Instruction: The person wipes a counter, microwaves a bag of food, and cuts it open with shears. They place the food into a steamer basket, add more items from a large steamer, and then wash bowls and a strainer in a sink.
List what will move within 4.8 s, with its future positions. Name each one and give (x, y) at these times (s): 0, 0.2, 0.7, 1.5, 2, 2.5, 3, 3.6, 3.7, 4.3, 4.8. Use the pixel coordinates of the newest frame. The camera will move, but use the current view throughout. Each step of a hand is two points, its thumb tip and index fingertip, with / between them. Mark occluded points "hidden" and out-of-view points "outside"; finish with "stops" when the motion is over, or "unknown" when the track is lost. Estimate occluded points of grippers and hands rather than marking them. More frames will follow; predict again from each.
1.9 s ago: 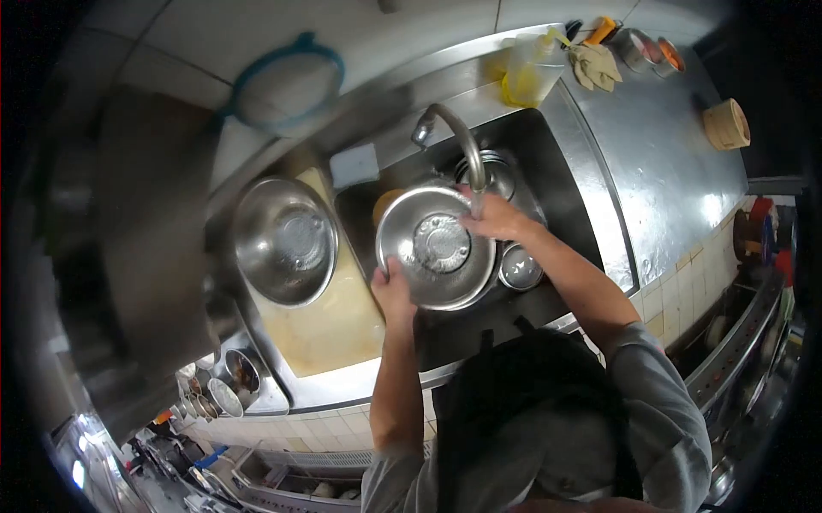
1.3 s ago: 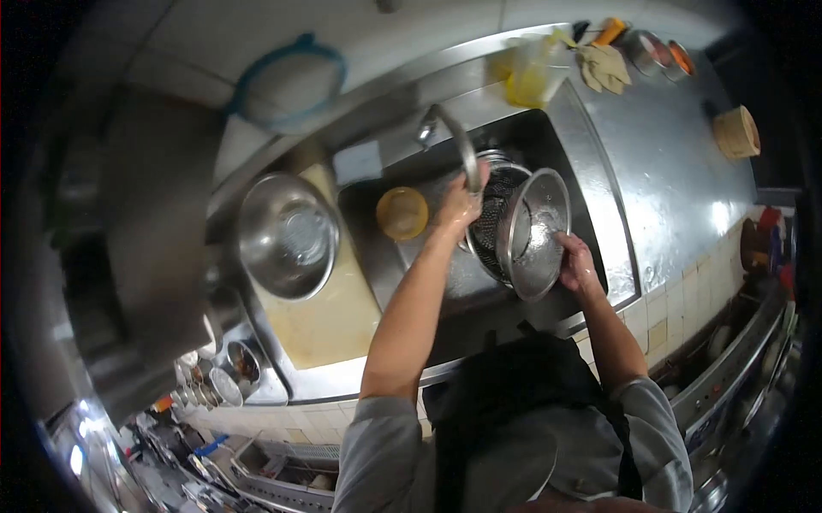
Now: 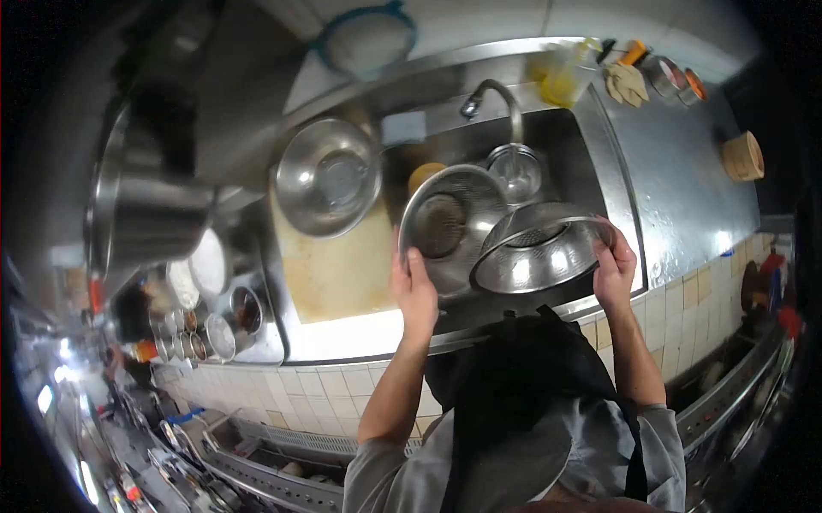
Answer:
large steel mixing bowl: (539, 249) (476, 249) (333, 212) (329, 173) stops
perforated steel colander: (450, 228) (398, 238) hidden hidden hidden hidden hidden hidden hidden hidden hidden
medium steel bowl: (512, 173) (512, 173) (512, 173) (521, 169) (519, 197) (522, 204) (566, 217) (492, 195) (479, 189) (547, 170) (585, 223)
medium steel bowl: hidden hidden hidden hidden hidden hidden (499, 218) (471, 198) (473, 197) (484, 193) (506, 214)
left hand: (414, 253)/(406, 230) (402, 261)/(408, 245) (304, 246)/(277, 230) (510, 184)/(492, 165) (502, 193)/(492, 186) (522, 173)/(517, 171) (486, 222)/(475, 221) (475, 223)/(468, 214) (476, 222)/(466, 210) (496, 197)/(495, 189) (479, 222)/(487, 193)
right hand: (596, 244)/(595, 219) (536, 240)/(537, 209) (487, 234)/(475, 219) (559, 253)/(555, 250) (560, 230)/(559, 225) (539, 195)/(539, 191) (592, 232)/(592, 205) (514, 186)/(486, 170) (500, 181)/(468, 170) (582, 167)/(569, 137) (623, 241)/(616, 208)

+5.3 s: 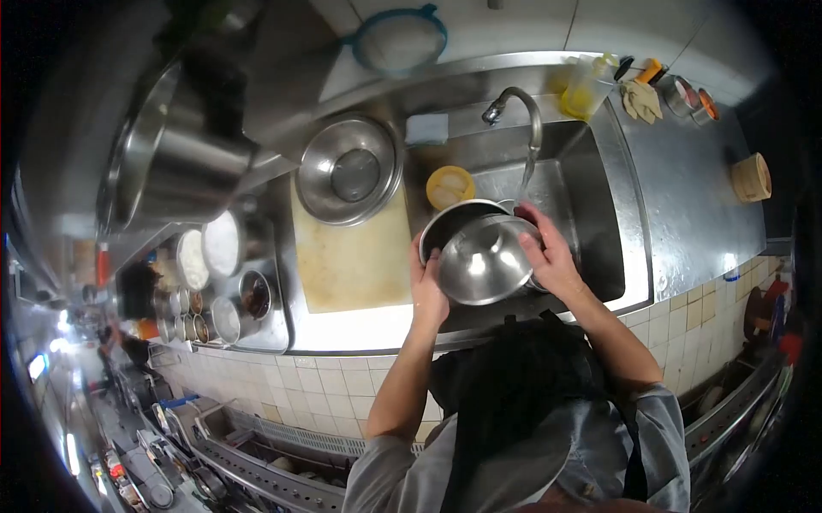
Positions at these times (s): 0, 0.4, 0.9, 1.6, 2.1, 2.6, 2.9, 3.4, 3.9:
medium steel bowl: (488, 259) (453, 246) (329, 176) (341, 163) stops
medium steel bowl: (518, 209) (518, 209) (518, 209) (506, 222) (527, 196) (550, 209) (548, 210) (517, 207) (471, 229)
medium steel bowl: hidden hidden hidden hidden hidden hidden hidden (555, 219) (507, 197)
left hand: (437, 254)/(425, 231) (410, 254)/(399, 230) (308, 198)/(296, 186) (492, 228)/(484, 226) (522, 195)/(522, 188) (539, 174)/(533, 168) (548, 169)/(540, 168) (496, 174)/(491, 178) (442, 234)/(439, 219)
right hand: (525, 239)/(523, 205) (489, 232)/(489, 207) (503, 159)/(496, 154) (515, 189)/(508, 180) (546, 196)/(549, 173) (567, 213)/(566, 212) (568, 218)/(560, 217) (567, 201)/(555, 200) (532, 196)/(527, 176)

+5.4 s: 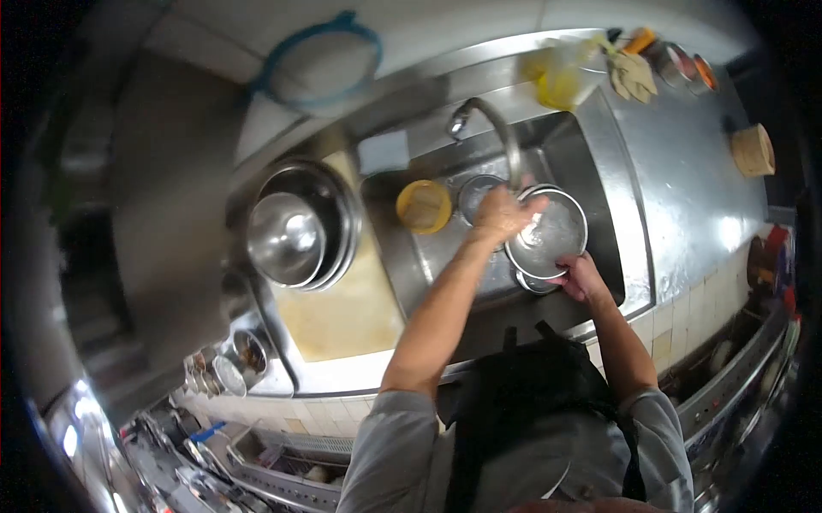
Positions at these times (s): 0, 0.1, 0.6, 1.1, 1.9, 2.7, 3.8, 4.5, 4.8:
medium steel bowl: (546, 232) (546, 233) (552, 246) (556, 272) (281, 294) (285, 224) (285, 224) (285, 224) hidden
medium steel bowl: (529, 192) (523, 188) (491, 243) (462, 257) hidden hidden hidden hidden hidden
medium steel bowl: (480, 199) (480, 199) (480, 199) (480, 199) (480, 199) (480, 199) (510, 217) (319, 287) (271, 233)
left hand: (544, 204)/(523, 177) (527, 193)/(503, 189) (469, 248)/(467, 215) (445, 284)/(460, 261) (258, 312)/(242, 299) (466, 245)/(457, 231) (501, 219)/(505, 201) (288, 299)/(250, 286) (256, 262)/(239, 252)
right hand: (560, 257)/(556, 245) (562, 257)/(557, 245) (583, 266)/(582, 230) (587, 286)/(599, 248) (445, 295)/(438, 250) (467, 216)/(463, 205) (561, 238)/(553, 234) (536, 278)/(533, 273) (548, 267)/(547, 259)

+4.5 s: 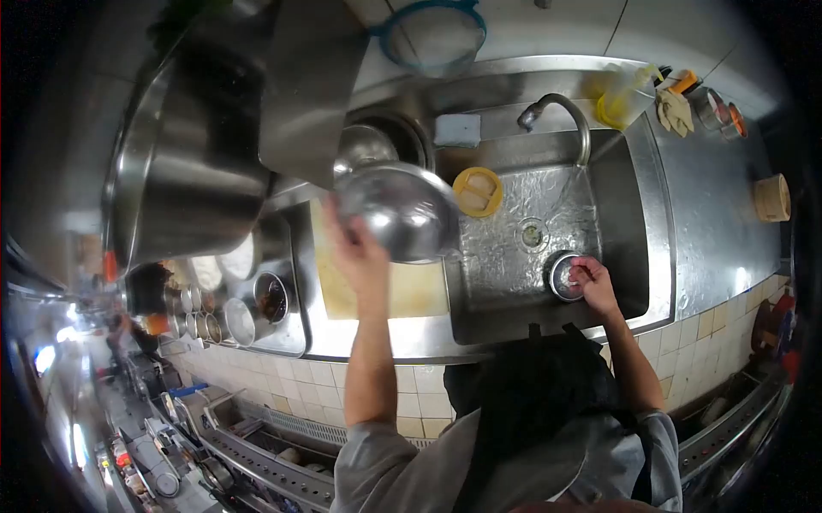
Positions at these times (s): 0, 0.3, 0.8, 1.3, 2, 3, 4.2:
medium steel bowl: (396, 213) (342, 170) (359, 170) stops
small rimmed steel dish: (565, 276) (565, 276) (568, 276) (553, 274) (567, 212) (584, 202) (559, 230)
small rimmed steel dish: hidden hidden hidden hidden hidden (557, 245) (571, 210)
left hand: (360, 218)/(326, 195) (319, 193)/(303, 181) (562, 184)/(558, 175) (589, 189)/(586, 178) (573, 180)/(568, 168) (592, 171)/(592, 159) (564, 205)/(562, 196)
right hand: (575, 268)/(573, 265) (583, 266)/(582, 260) (584, 273)/(594, 257) (574, 270)/(575, 263) (593, 223)/(585, 215) (580, 232)/(579, 218) (568, 239)/(567, 223)

